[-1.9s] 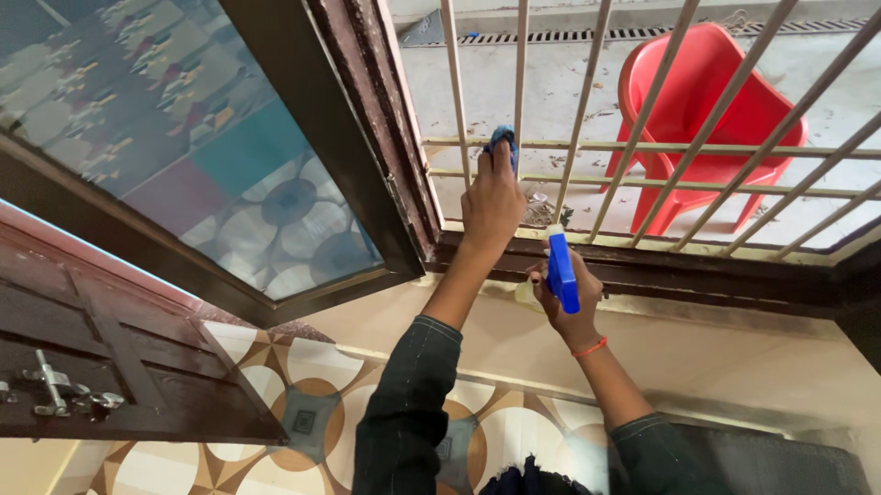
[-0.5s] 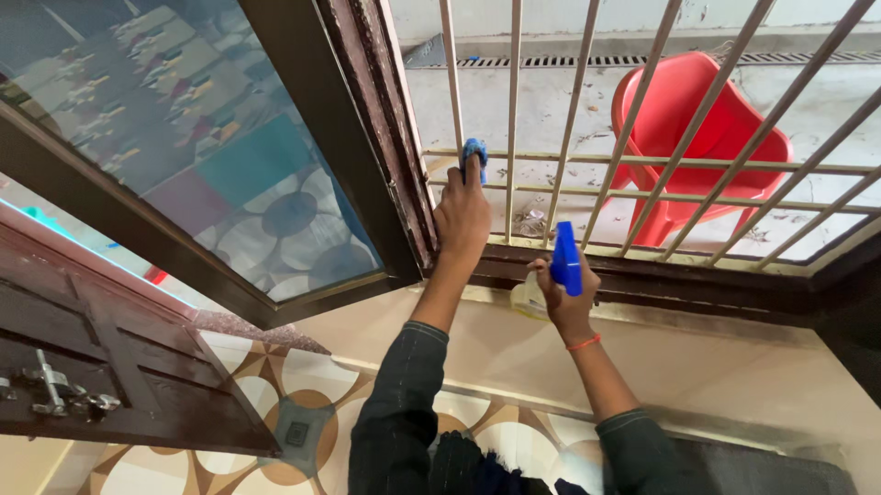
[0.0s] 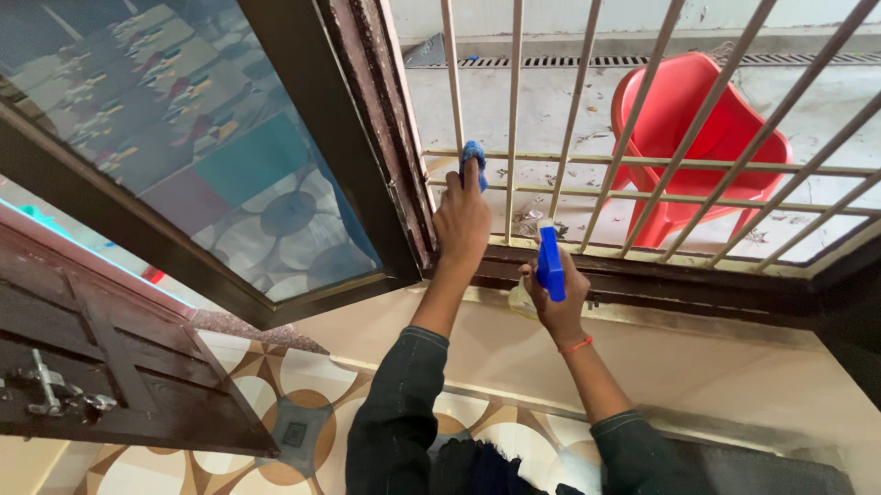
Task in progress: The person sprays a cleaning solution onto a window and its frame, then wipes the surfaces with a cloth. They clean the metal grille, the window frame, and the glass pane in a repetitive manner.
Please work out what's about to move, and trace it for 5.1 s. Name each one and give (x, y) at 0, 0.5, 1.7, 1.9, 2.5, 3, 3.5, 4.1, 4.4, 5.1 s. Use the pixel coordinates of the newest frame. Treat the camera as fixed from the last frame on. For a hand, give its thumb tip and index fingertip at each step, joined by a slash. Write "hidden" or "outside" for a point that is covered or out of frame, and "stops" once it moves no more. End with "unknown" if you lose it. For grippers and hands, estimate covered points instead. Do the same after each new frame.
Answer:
blue patterned cloth: (474, 159) (466, 162) (491, 193) (509, 198) (504, 192) (497, 187) (493, 185) (508, 169) (506, 200) (507, 191)
left hand: (474, 192)/(469, 159) (469, 197)/(463, 159) (486, 179)/(483, 165) (508, 187)/(508, 169) (504, 209)/(499, 189) (505, 208)/(497, 183) (503, 205)/(492, 182) (519, 187)/(503, 174) (516, 220)/(499, 203) (514, 205)/(499, 185)
right hand: (529, 265)/(541, 239) (525, 266)/(536, 241) (526, 267)/(536, 242) (529, 267)/(537, 242) (532, 263)/(543, 238) (528, 272)/(538, 250) (524, 273)/(533, 250) (528, 273)/(539, 250) (523, 278)/(537, 252) (524, 287)/(540, 256)

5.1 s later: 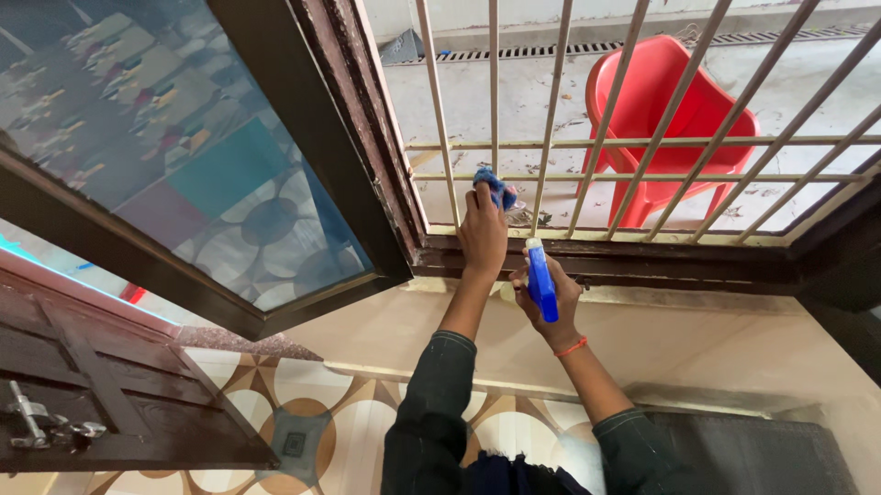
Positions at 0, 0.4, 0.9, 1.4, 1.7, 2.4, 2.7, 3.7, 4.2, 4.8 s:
blue patterned cloth: (493, 187) (496, 176) (504, 164) (496, 197) (498, 233) (503, 229) (501, 205) (504, 235) (449, 209) (462, 228)
spray bottle with blue trigger head: (535, 286) (536, 273) (538, 274) (536, 270) (538, 266) (541, 266) (537, 258) (543, 256) (542, 259) (538, 261)
left hand: (501, 200)/(485, 181) (507, 179)/(491, 175) (511, 163)/(493, 159) (504, 217)/(490, 197) (502, 233)/(491, 229) (507, 225)/(495, 225) (507, 198)/(494, 200) (511, 232)/(499, 235) (457, 207)/(441, 203) (466, 236)/(454, 227)
right hand: (515, 283)/(529, 251) (519, 262)/(530, 238) (522, 265)/(530, 239) (518, 262)/(529, 237) (521, 260)/(532, 236) (524, 257)/(534, 229) (520, 251)/(532, 229) (528, 246)/(540, 222) (526, 250)/(535, 224) (521, 254)/(531, 233)

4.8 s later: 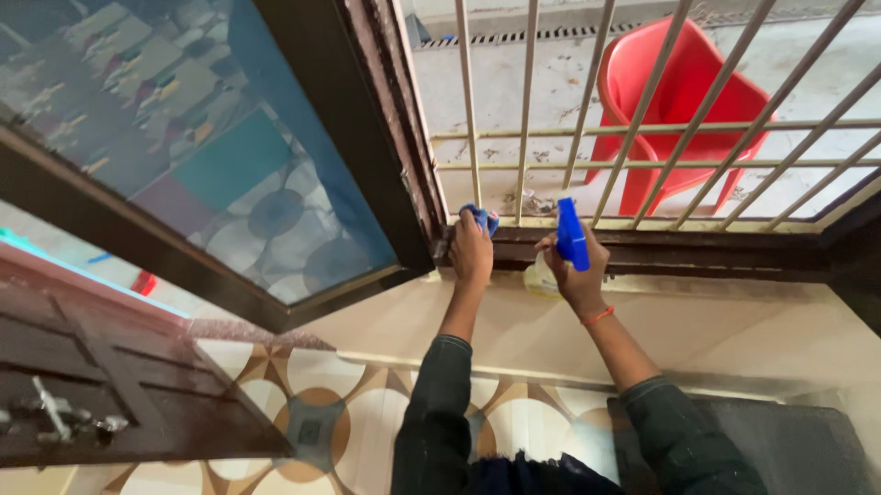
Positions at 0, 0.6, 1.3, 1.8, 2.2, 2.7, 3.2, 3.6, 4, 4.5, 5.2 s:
blue patterned cloth: (480, 219) (423, 217) (407, 211) (354, 248) (477, 305) (480, 313) (478, 290) (449, 188) (450, 225) (446, 237) (431, 239)
spray bottle with blue trigger head: (563, 252) (564, 251) (558, 256) (551, 257) (512, 248) (513, 243) (507, 238) (529, 224) (549, 233) (543, 235) (543, 243)
left hand: (484, 227)/(472, 218) (424, 234)/(418, 223) (449, 221)/(440, 212) (364, 270)/(339, 253) (473, 320)/(469, 302) (477, 329)/(473, 308) (479, 306)/(472, 287) (450, 217)/(438, 191) (456, 241)/(446, 223) (454, 259)/(450, 242) (447, 260)/(432, 239)
right hand: (546, 244)/(556, 223) (550, 238)/(561, 223) (537, 257)/(546, 225) (525, 243)/(527, 217) (474, 202)/(471, 202) (467, 189)/(469, 201) (462, 187)/(469, 198) (501, 201)/(502, 180) (530, 220)/(534, 194) (523, 223)/(527, 199) (524, 245)/(530, 213)

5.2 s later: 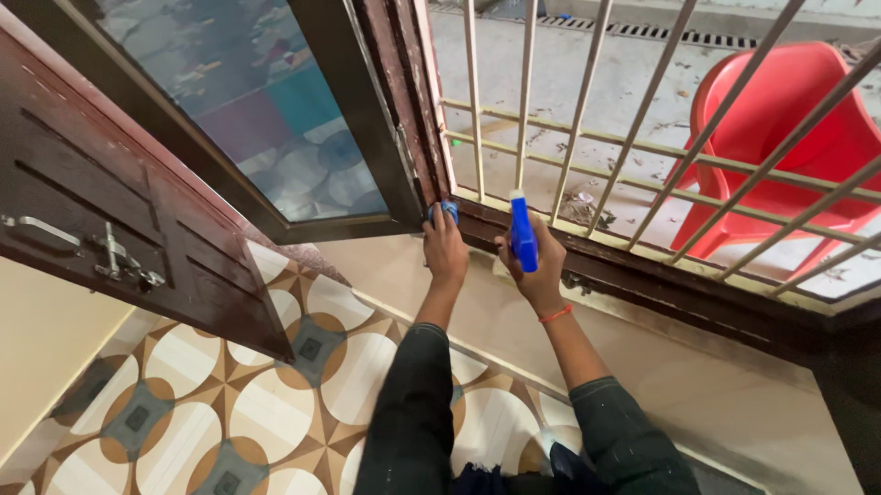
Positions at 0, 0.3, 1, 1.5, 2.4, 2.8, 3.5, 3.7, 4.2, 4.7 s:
blue patterned cloth: (445, 212) (479, 213) (451, 208) (448, 206) (453, 214) (501, 225) (574, 252) (490, 223) (558, 241) (499, 228)
spray bottle with blue trigger head: (519, 242) (524, 230) (527, 233) (539, 227) (555, 235) (563, 248) (647, 330) (651, 328) (679, 309) (683, 310)
left hand: (453, 235)/(445, 212) (479, 236)/(487, 214) (467, 227)/(458, 212) (457, 224)/(451, 205) (466, 226)/(454, 219) (504, 233)/(503, 218) (579, 273)/(581, 259) (497, 238)/(497, 227) (569, 256)/(567, 248) (507, 239)/(505, 229)
right hand: (501, 238)/(517, 211) (508, 222)/(523, 199) (510, 219)/(526, 193) (524, 209)/(538, 184) (545, 212)/(556, 197) (558, 229)/(567, 214) (651, 307)/(686, 296) (656, 306)/(693, 294) (679, 284)/(700, 267) (667, 287)/(693, 265)

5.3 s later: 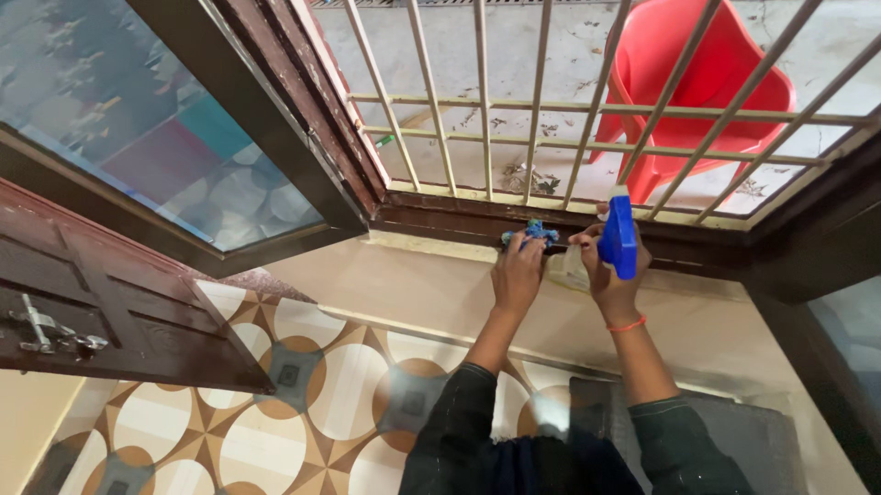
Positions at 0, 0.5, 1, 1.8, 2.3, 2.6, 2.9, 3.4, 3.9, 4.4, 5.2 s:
blue patterned cloth: (531, 235) (393, 212) (523, 228) (544, 230) (399, 207) (502, 219) (529, 220) (422, 201) (532, 227) (412, 211) (399, 225)
spray bottle with blue trigger head: (602, 249) (612, 254) (614, 250) (616, 240) (619, 238) (620, 238) (622, 242) (622, 247) (618, 239) (624, 241) (617, 245)
left hand: (540, 250)/(541, 242) (398, 218)/(395, 212) (532, 242)/(532, 233) (546, 241)/(545, 234) (411, 210)/(404, 202) (514, 229)/(509, 218) (538, 229)/(535, 217) (431, 206)/(428, 205) (540, 238)/(537, 230) (424, 219)/(415, 209) (407, 233)/(405, 223)
right hand: (584, 235)/(601, 210) (608, 234)/(625, 211) (604, 229)/(619, 206) (607, 223)/(616, 205) (609, 219)/(624, 197) (613, 218)/(624, 203) (614, 222)/(621, 211) (610, 231)/(622, 208) (609, 222)/(618, 206) (619, 219)/(636, 199) (613, 218)/(625, 210)

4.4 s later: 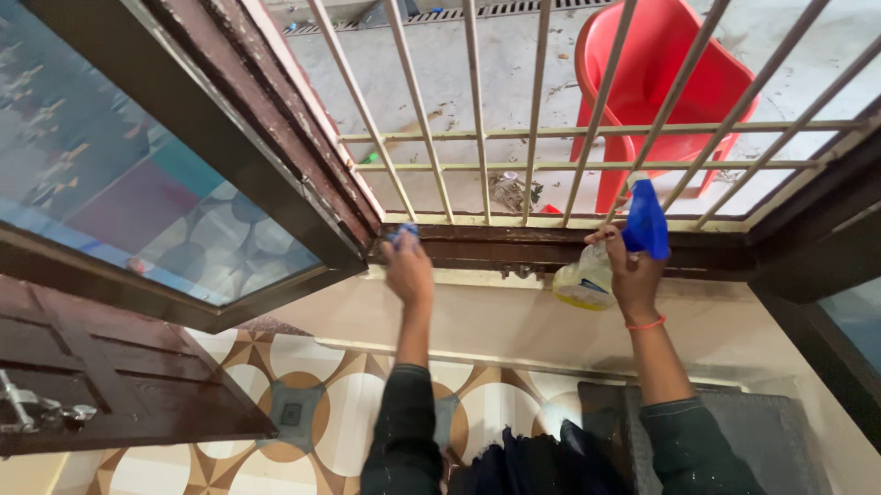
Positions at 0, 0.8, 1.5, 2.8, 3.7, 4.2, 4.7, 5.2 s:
blue patterned cloth: (403, 235) (392, 250) (499, 249) (466, 232) (443, 238) (609, 256) (448, 240) (613, 234)
spray bottle with blue trigger head: (617, 247) (610, 252) (618, 271) (710, 259) (717, 254) (714, 256) (723, 259) (710, 257)
left hand: (416, 242)/(406, 232) (401, 257)/(398, 248) (499, 260)/(503, 252) (478, 237)/(471, 229) (452, 249)/(448, 242) (617, 270)/(614, 264) (459, 248)/(453, 240) (617, 245)/(617, 234)
right hand: (609, 226)/(623, 205) (603, 226)/(613, 216) (612, 250)/(637, 230) (691, 247)/(709, 222) (701, 240)/(716, 222) (704, 240)/(720, 215) (716, 239)/(736, 211) (697, 244)/(714, 223)

